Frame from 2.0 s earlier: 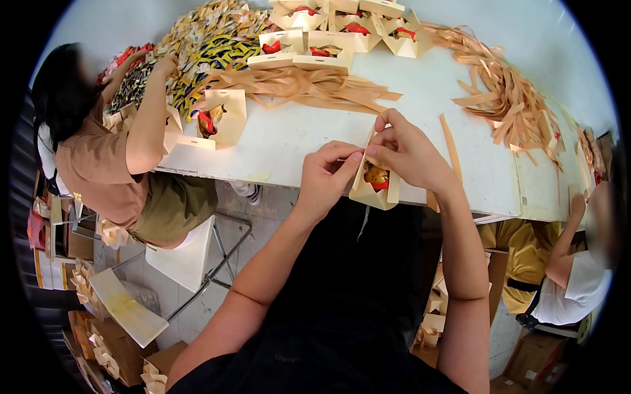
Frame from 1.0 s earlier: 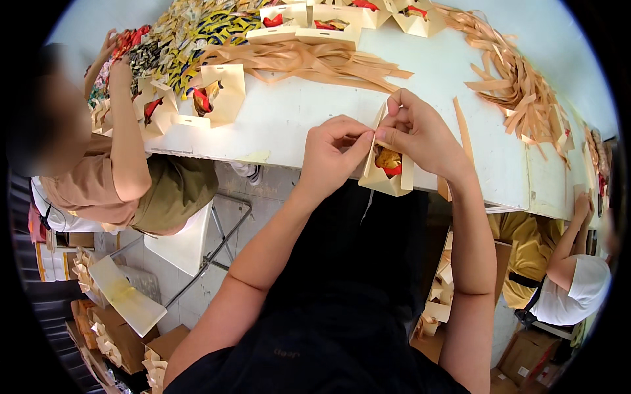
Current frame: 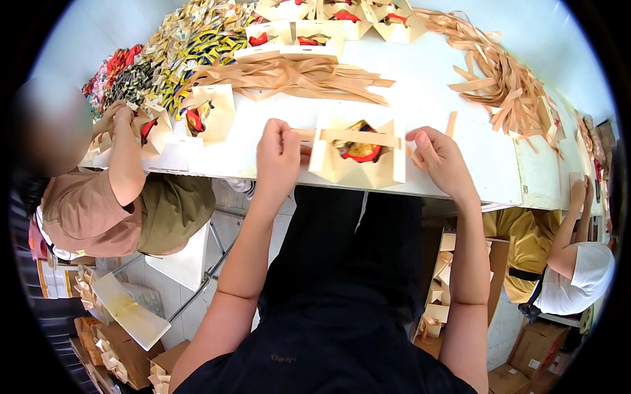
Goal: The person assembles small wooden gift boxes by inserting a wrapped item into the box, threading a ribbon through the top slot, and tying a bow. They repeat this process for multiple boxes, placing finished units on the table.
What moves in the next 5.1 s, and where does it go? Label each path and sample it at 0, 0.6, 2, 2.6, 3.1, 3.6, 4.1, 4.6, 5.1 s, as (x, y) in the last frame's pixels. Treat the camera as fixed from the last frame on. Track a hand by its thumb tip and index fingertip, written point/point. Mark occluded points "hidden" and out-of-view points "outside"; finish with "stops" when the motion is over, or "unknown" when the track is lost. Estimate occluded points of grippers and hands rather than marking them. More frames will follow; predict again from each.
cream gift box: (359, 155) (354, 164) (393, 166) (387, 175) (384, 179) (385, 176) (369, 156) (372, 160) (375, 159)
tan satin ribbon: (359, 137) (307, 131) (395, 102) (388, 107) (390, 131) (363, 136) (371, 143) (372, 148) (375, 150)
left hand: (292, 129)/(294, 136) (282, 122)/(292, 123) (384, 105)/(391, 110) (393, 109)/(400, 127) (401, 138)/(406, 144) (378, 126)/(409, 112) (286, 118)/(297, 137) (364, 158)/(370, 131) (365, 149)/(379, 128)
right hand: (415, 131)/(408, 143) (326, 147)/(330, 121) (399, 108)/(406, 114) (398, 134)/(397, 84) (394, 148)/(402, 136) (401, 128)/(388, 133) (461, 146)/(456, 153) (382, 159)/(396, 151) (391, 146)/(397, 137)

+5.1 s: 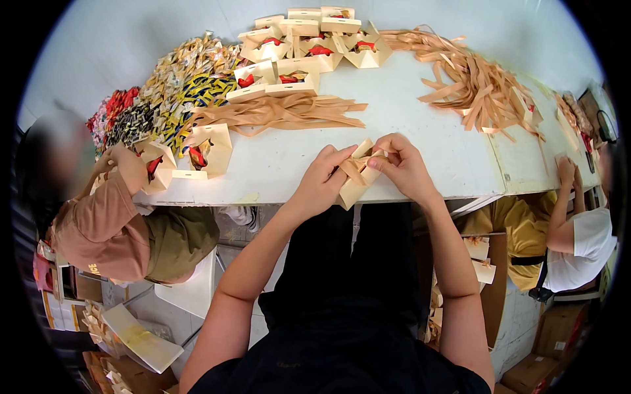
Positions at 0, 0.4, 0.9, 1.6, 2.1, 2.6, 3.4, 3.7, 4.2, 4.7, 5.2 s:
left hand: (347, 167)/(357, 147) (359, 183)/(363, 154) (360, 181)/(362, 155) (346, 178)/(350, 171) (344, 170)/(341, 153) (352, 168)/(354, 158) (356, 191)/(353, 192) (349, 198)/(345, 198) (342, 198)/(339, 182) (343, 194)/(341, 179) (347, 190)/(346, 186)
right hand: (369, 161)/(373, 152) (370, 170)/(368, 162) (369, 169)/(369, 164) (371, 158)/(370, 147) (378, 158)/(380, 146) (366, 155)/(369, 148) (374, 168)/(377, 170) (376, 167)/(376, 168) (373, 167)/(373, 166) stops

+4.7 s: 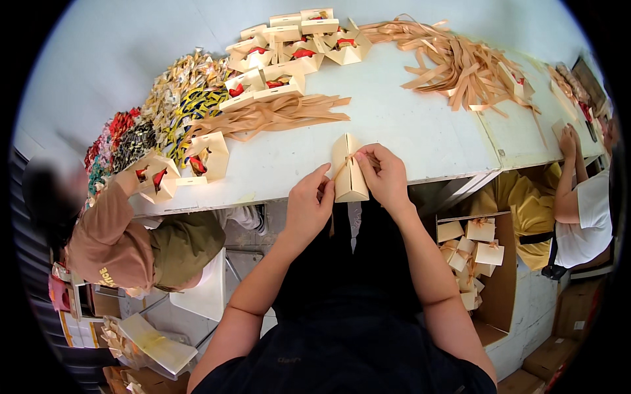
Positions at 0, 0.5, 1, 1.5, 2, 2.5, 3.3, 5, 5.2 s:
cream gift box: (205, 159) (205, 159) (205, 159) (205, 159) (205, 159) (205, 159) (205, 159) (328, 176) (326, 179)
left hand: (333, 185)/(330, 172) (337, 181)/(336, 178) (324, 185)/(330, 189) (345, 155)/(348, 154) (350, 159)/(343, 145) (350, 157)/(350, 149) (336, 160)/(340, 162) (323, 160)/(330, 150) (324, 166)/(332, 154)
right hand: (358, 155)/(361, 155) (359, 154)/(362, 152) (360, 155)/(362, 154) (356, 157)/(361, 159) (357, 136)/(364, 153) (357, 168)/(355, 161) (388, 165)/(387, 165) (336, 178)/(338, 171) (337, 169)/(339, 162)

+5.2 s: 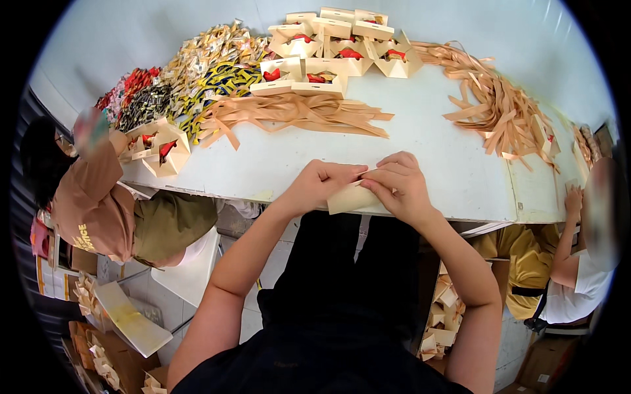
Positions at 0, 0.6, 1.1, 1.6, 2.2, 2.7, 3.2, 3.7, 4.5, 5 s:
cream gift box: (353, 194) (359, 186) (354, 185) (351, 185) (353, 185) (352, 181) (358, 181) (363, 183) (367, 197) (391, 203)
tan satin ribbon: hidden (366, 118) (376, 94) (493, 80) (434, 164) (435, 165) (438, 174) (440, 186) (439, 204) (360, 183)
left hand: (355, 181)/(365, 169) (358, 187)/(360, 169) (363, 188)/(364, 168) (363, 190)/(359, 167) (358, 187)/(357, 167) (360, 194)/(353, 183) (358, 188)/(352, 172) (355, 186)/(355, 168) (355, 183)/(357, 184) (298, 159)/(306, 156)
right hand: (366, 187)/(371, 180) (384, 118)/(392, 119) (415, 84)/(417, 92) (541, 48)/(523, 32) (366, 179)/(370, 189) (381, 176)/(380, 187) (378, 186)/(375, 191) (373, 182)/(369, 190) (368, 185)/(370, 192) (383, 190)/(404, 202)

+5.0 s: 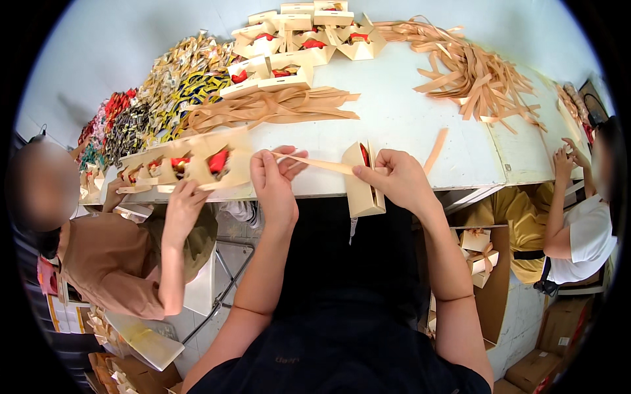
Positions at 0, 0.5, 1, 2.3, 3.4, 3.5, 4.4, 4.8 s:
cream gift box: (364, 180) (366, 174) (374, 188) (368, 189) (369, 187) (367, 186) (367, 184) (366, 175)
tan satin ribbon: (335, 166) (358, 164) (382, 142) (384, 142) (364, 173) (359, 169) (359, 166) (345, 154)
left hand: (272, 152)/(280, 148) (352, 176)/(344, 194) (371, 145)/(382, 146) (367, 145)/(382, 162) (369, 155)/(387, 161) (365, 150)/(384, 154) (368, 147)/(378, 149) (353, 144)/(368, 126)
right hand: (359, 171)/(384, 179) (366, 159)/(385, 173) (370, 163)/(384, 172) (398, 127)/(399, 136) (367, 173)/(369, 162) (366, 172)/(370, 161) (366, 164)/(371, 159) (361, 146)/(366, 142)

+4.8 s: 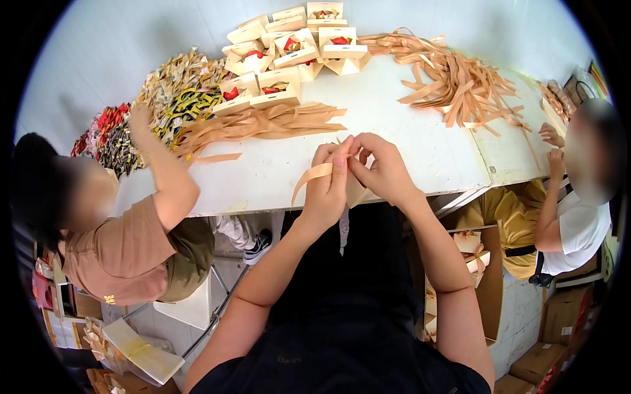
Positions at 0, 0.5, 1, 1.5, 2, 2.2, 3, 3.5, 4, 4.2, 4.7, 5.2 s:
cream gift box: (354, 185) (351, 185) (350, 183) (347, 168) (349, 172) (347, 172) (350, 185) (356, 185) (346, 191) (343, 194) (345, 193) (349, 185)
tan satin ribbon: (333, 166) (337, 167) (344, 170) (345, 156) (351, 162) (350, 161) (364, 166) (351, 171) (352, 172) (353, 175) (358, 178) (347, 178)
left hand: (341, 157)/(354, 139) (325, 164)/(332, 141) (330, 161)/(345, 150) (306, 154)/(313, 177) (326, 168)/(324, 170) (336, 182)/(335, 181) (355, 172)/(359, 165) (344, 166)/(341, 156) (343, 167)/(348, 156) (346, 168)/(351, 160) (349, 175)/(352, 168) (325, 168)/(330, 168)
right hand: (348, 158)/(353, 154) (345, 158)/(341, 167) (370, 147)/(361, 158) (390, 140)/(384, 144) (370, 158)/(372, 144) (364, 158)/(363, 154) (365, 149)/(372, 166) (361, 179)/(362, 176) (354, 181)/(352, 171) (353, 180)/(352, 171) (350, 177)/(354, 170) (371, 179)/(368, 179)

